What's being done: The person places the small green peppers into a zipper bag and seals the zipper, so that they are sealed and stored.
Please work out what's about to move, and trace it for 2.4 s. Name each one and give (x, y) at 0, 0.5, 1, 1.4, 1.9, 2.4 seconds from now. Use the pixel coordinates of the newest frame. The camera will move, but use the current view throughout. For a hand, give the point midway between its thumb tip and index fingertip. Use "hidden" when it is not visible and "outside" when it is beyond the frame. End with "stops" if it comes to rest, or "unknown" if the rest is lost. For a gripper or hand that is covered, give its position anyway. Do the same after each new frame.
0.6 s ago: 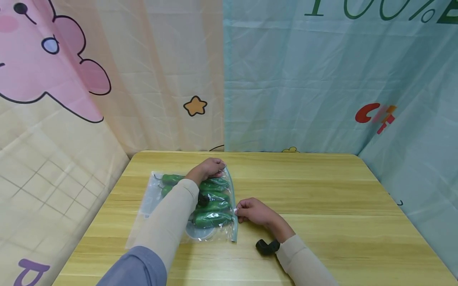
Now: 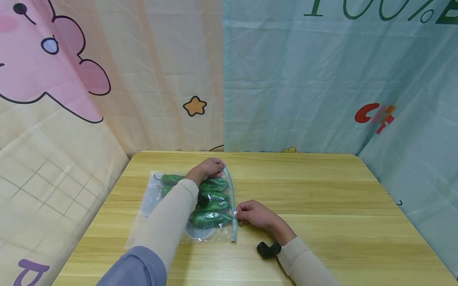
right hand: (235, 219) (235, 221) (235, 224) (237, 228) (238, 231) (239, 236)

